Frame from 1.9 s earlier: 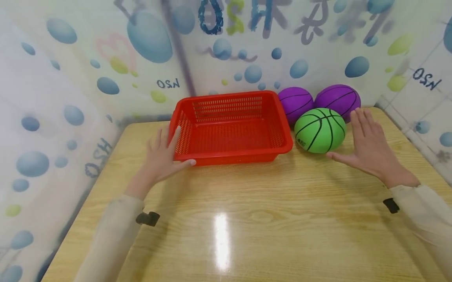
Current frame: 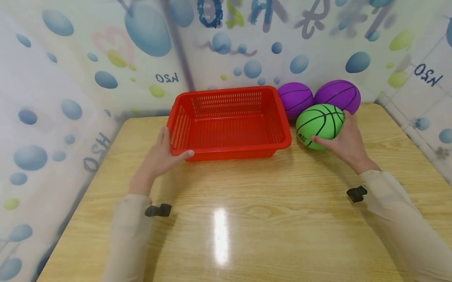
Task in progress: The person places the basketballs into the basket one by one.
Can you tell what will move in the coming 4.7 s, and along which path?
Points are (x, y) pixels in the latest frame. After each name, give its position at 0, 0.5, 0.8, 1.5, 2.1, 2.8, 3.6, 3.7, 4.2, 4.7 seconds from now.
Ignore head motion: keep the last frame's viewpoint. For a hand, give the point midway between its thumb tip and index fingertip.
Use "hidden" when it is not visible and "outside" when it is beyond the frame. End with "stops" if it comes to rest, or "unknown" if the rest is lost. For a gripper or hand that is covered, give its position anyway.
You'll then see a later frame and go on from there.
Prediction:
green basketball: (321, 126) (324, 117) (324, 108) (284, 101) (260, 116) (255, 123) (253, 127) (253, 127) (246, 127) (246, 127)
right hand: (324, 124) (330, 113) (329, 104) (290, 96) (266, 110) (255, 119) (251, 123) (251, 123) (267, 110) (331, 104)

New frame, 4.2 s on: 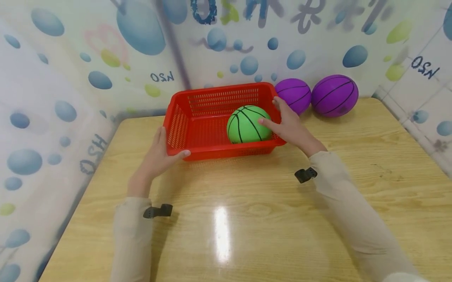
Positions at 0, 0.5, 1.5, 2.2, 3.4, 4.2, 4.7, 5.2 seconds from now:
purple basketball: (335, 96) (335, 96) (335, 96) (335, 96) (333, 96) (345, 86) (333, 76) (319, 65)
right hand: (264, 107) (328, 100) (355, 97) (349, 97) (340, 97) (352, 84) unknown

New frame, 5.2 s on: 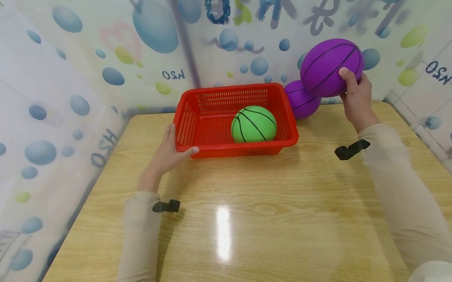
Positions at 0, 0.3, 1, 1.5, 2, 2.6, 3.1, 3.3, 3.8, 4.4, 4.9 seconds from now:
purple basketball: (332, 68) (312, 69) (257, 83) (228, 92) (208, 110) (206, 121) (204, 127) (205, 127) stops
right hand: (340, 69) (321, 69) (266, 79) (235, 85) (210, 104) (200, 117) (198, 123) (200, 120) (210, 110) (281, 79) (322, 84)

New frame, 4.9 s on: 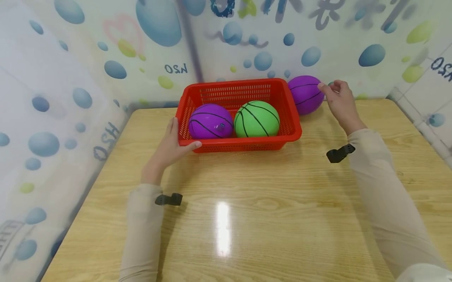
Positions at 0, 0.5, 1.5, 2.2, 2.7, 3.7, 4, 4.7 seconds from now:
purple basketball: (306, 95) (306, 95) (306, 95) (304, 94) (305, 94) (318, 76) (314, 70) (275, 63)
right hand: (326, 80) (327, 87) (316, 91) (309, 88) (310, 88) (328, 72) (323, 66) (284, 56)

